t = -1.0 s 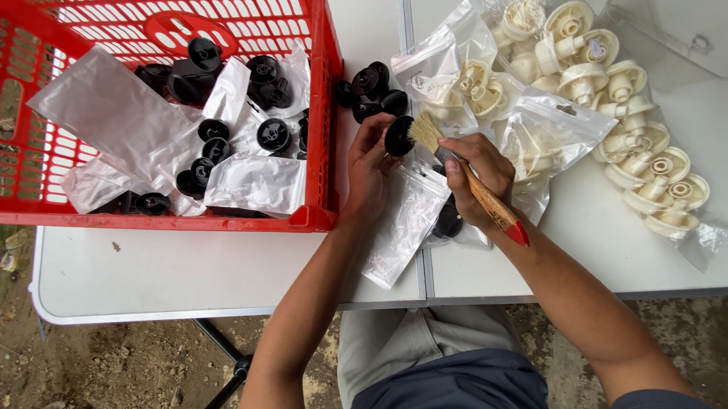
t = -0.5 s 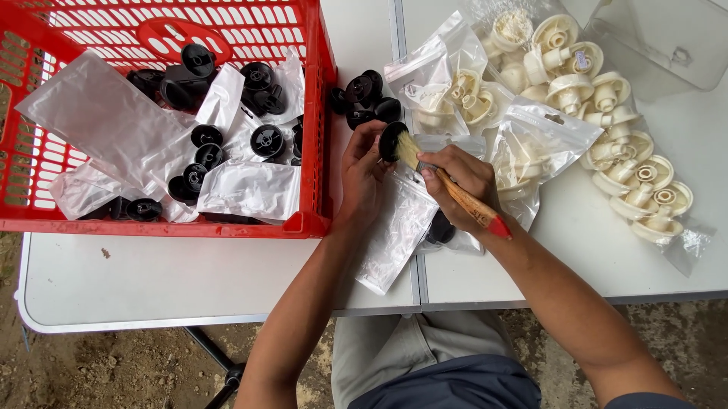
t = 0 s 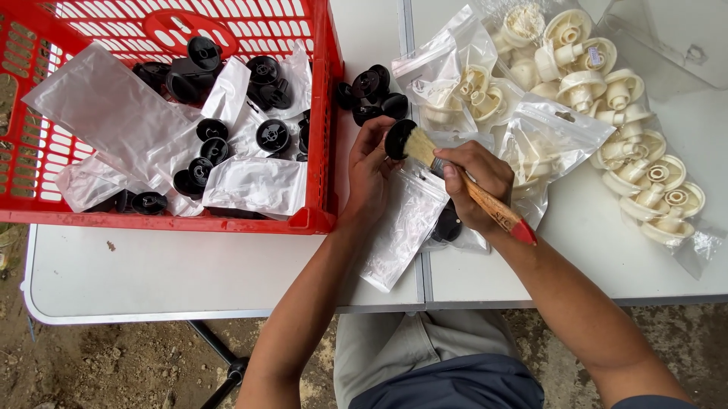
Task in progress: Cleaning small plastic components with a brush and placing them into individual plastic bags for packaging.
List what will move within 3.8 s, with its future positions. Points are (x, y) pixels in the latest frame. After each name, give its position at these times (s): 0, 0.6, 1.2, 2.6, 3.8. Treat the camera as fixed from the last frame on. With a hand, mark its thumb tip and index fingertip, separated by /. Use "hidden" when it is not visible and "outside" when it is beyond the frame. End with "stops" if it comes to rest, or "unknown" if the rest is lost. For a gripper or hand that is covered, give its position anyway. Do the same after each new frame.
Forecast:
wooden paintbrush with red tip: (469, 186) (468, 191) (470, 184) (460, 188) (455, 195)
right hand: (448, 164)/(435, 155) (441, 168)/(430, 164) (448, 162)/(436, 148) (440, 171)/(430, 158) (428, 178)/(421, 167)

